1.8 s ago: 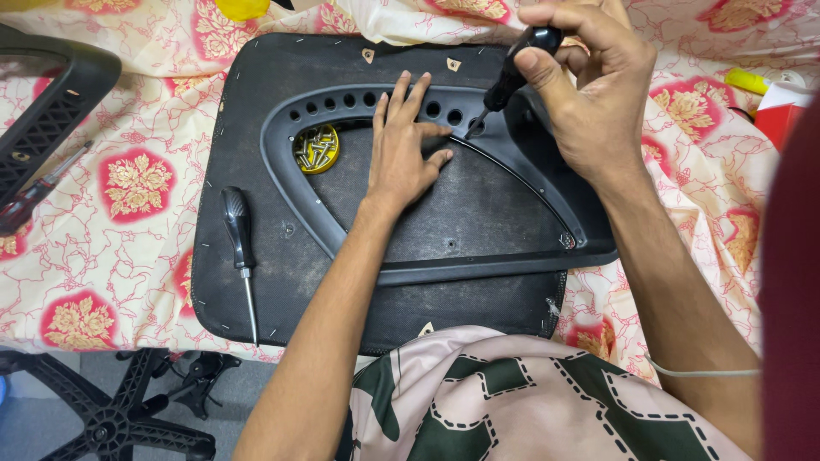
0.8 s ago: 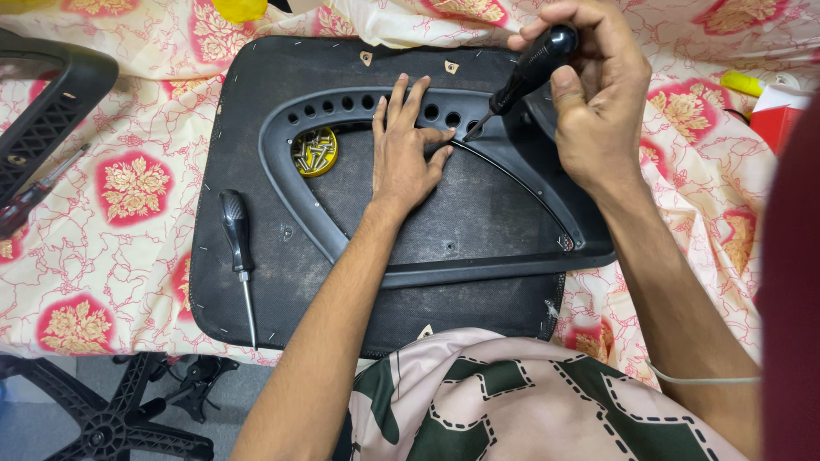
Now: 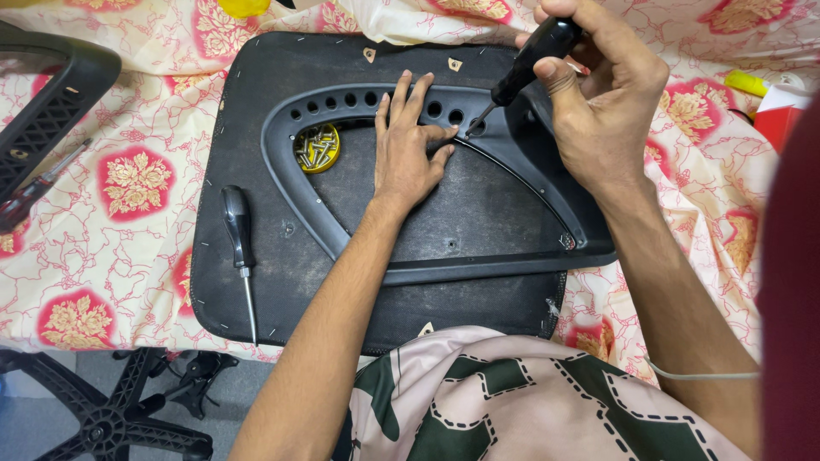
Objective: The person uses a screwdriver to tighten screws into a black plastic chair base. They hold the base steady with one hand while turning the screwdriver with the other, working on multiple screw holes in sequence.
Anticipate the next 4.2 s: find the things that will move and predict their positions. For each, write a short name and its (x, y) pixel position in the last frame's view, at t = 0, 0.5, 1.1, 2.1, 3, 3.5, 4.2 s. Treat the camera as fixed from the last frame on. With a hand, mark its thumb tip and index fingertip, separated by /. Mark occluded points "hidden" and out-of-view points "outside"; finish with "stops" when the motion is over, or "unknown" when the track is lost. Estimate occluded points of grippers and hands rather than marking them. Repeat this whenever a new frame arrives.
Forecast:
black-handled screwdriver: (518, 77) (516, 82) (513, 82) (504, 90) (504, 88) (517, 83) (508, 83)
left hand: (454, 151)/(455, 136) (455, 150)/(454, 136) (454, 150)/(454, 135) (464, 148)/(454, 135) (469, 145)/(453, 133) (461, 144)/(455, 135) (461, 143)/(454, 134)
right hand: (526, 54)/(547, 7) (522, 61)/(543, 15) (520, 62)/(542, 15) (524, 75)/(525, 49) (518, 73)/(522, 42) (541, 75)/(545, 38) (523, 65)/(528, 21)

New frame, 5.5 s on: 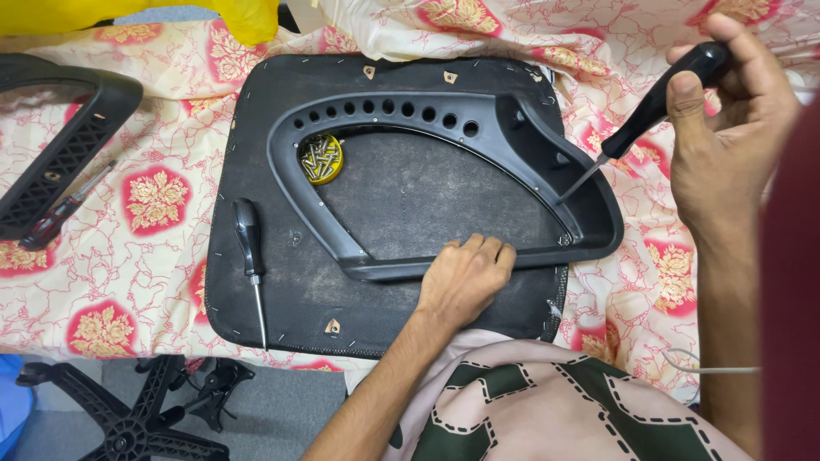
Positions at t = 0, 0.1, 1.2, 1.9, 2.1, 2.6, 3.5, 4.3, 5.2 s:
black-handled screwdriver: (641, 120) (645, 119) (631, 170) (643, 175) (643, 172) (647, 175) (635, 161) (638, 164) (641, 160)
black plastic armrest with round holes: (469, 138) (465, 135) (459, 118) stops
left hand: (492, 267)/(497, 259) (487, 260)/(491, 252) (529, 230)/(517, 218) (529, 227)/(535, 207) stops
right hand: (674, 79)/(714, 39) (678, 100)/(728, 49) (638, 160)/(691, 123) (654, 166)/(702, 128) (654, 167)/(705, 130) (657, 162)/(712, 125) (637, 143)/(673, 116) (669, 141)/(683, 123) (678, 135)/(684, 115)

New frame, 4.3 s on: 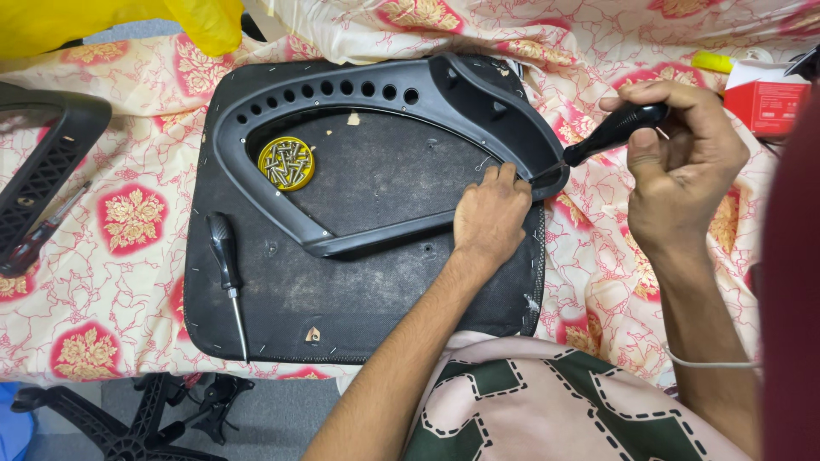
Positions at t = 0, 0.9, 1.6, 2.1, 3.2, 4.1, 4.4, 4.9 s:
right hand: (625, 115)/(640, 94) (636, 107)/(641, 86) (638, 114)/(630, 99) (624, 112)/(628, 100) (642, 111)/(649, 87) stops

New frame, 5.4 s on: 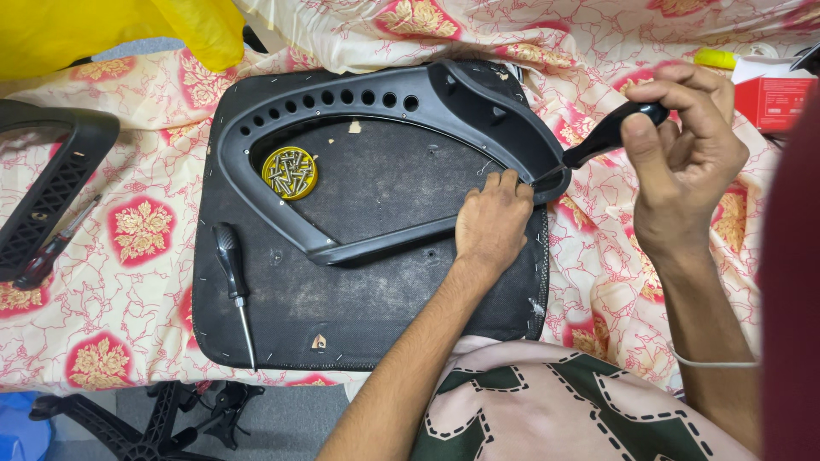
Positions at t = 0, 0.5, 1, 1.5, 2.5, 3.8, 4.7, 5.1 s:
black-handled screwdriver: (597, 142) (596, 143) (592, 145) (591, 143) (591, 142) (589, 144) stops
right hand: (633, 119)/(637, 98) (620, 122)/(635, 96) (612, 122)/(629, 100) (610, 117)/(622, 96) (623, 119)/(621, 103) (630, 118)/(621, 107) (598, 126)/(606, 101) (615, 122)/(616, 104)

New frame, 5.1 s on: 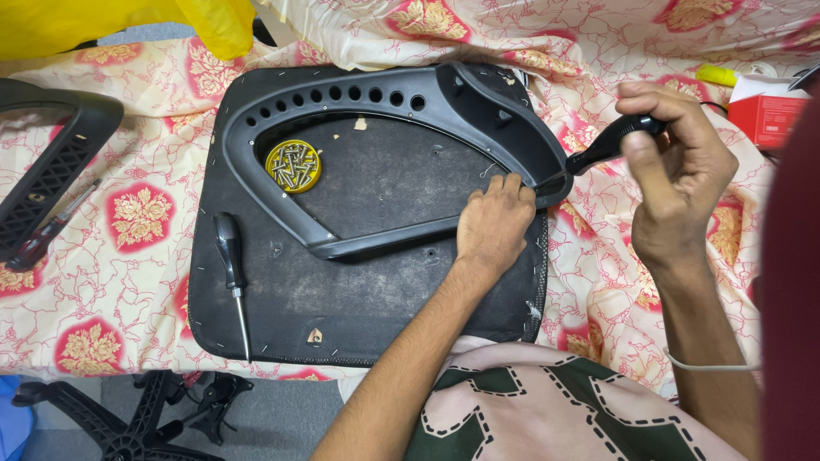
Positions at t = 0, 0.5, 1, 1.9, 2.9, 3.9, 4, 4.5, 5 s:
black-handled screwdriver: (598, 150) (600, 149) (600, 149) (617, 141) (601, 137) (570, 116) (569, 116) (564, 116) (546, 99)
left hand: (508, 225)/(517, 203) (509, 223)/(518, 203) (508, 223)/(517, 203) (537, 201)/(519, 159) (486, 174)/(484, 173) (447, 173)/(443, 168) (447, 173)/(443, 168) (447, 175)/(444, 165) (481, 160)/(459, 150)
right hand: (629, 125)/(629, 108) (617, 136)/(629, 112) (630, 138)/(638, 112) (653, 117)/(679, 95) (660, 114)/(688, 84) (603, 94)/(633, 65) (601, 91)/(629, 62) (594, 91)/(622, 62) (561, 74)/(576, 45)

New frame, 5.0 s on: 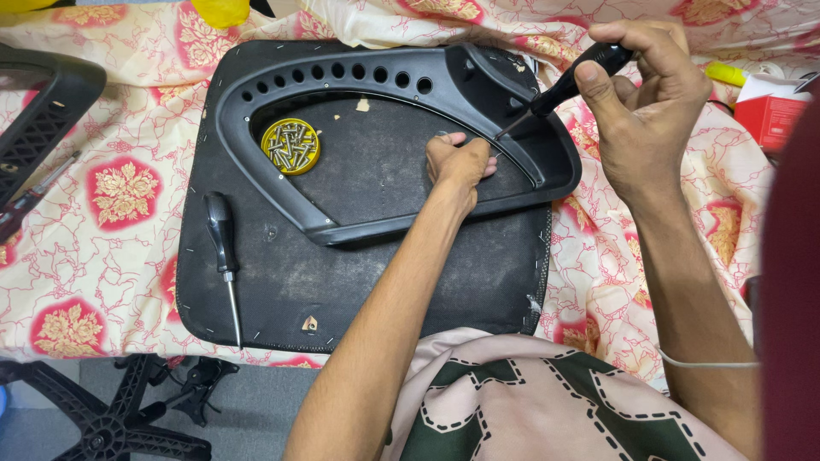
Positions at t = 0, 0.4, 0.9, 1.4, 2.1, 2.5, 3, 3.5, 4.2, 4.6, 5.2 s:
black-handled screwdriver: (561, 90) (560, 86) (557, 89) (557, 91) (561, 93) (563, 91) (562, 94) (570, 93) (557, 94) (560, 90) (569, 55)
left hand: (482, 152)/(460, 140) (484, 143)/(468, 136) (483, 150)/(477, 139) (482, 150)/(487, 148) (486, 148)/(496, 148) (490, 152)/(495, 153) (487, 147)/(501, 151) (487, 149)/(499, 150) stops
right hand: (578, 65)/(597, 35) (573, 72)/(602, 24) (571, 67)/(603, 24) (572, 69)/(603, 29) (577, 70)/(610, 30) (576, 70)/(611, 30) (575, 75)/(609, 37) (591, 64)/(626, 31) (566, 76)/(590, 39) (574, 74)/(601, 38) (520, 56)/(515, 51)

